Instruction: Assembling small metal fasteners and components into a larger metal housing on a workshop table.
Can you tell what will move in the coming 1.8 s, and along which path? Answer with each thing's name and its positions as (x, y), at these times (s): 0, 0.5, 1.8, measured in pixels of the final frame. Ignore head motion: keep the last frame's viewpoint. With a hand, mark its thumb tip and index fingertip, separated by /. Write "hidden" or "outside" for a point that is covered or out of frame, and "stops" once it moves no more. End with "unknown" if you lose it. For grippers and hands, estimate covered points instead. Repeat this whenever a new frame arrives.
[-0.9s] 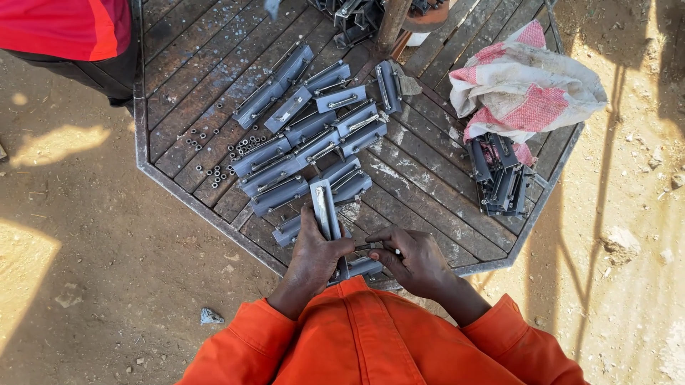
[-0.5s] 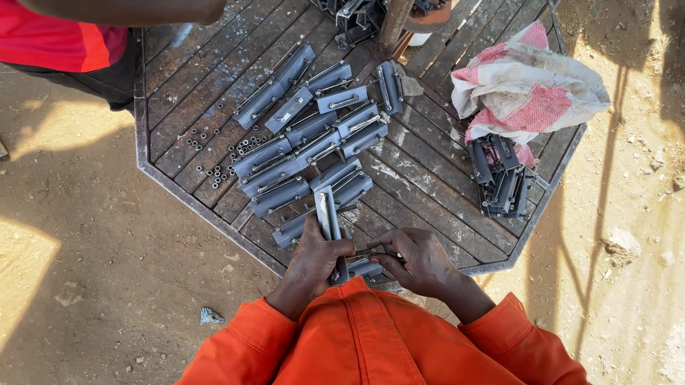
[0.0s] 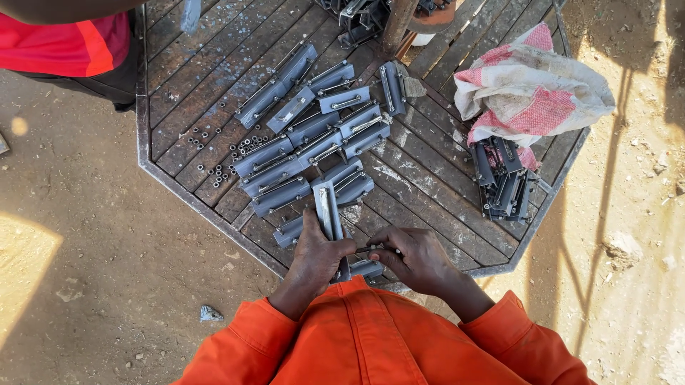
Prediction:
left hand: (352, 249)/(333, 220) (352, 241)/(322, 201) (350, 252)/(330, 209)
right hand: (372, 249)/(372, 243) (369, 239)/(366, 236) (373, 238)/(372, 269)

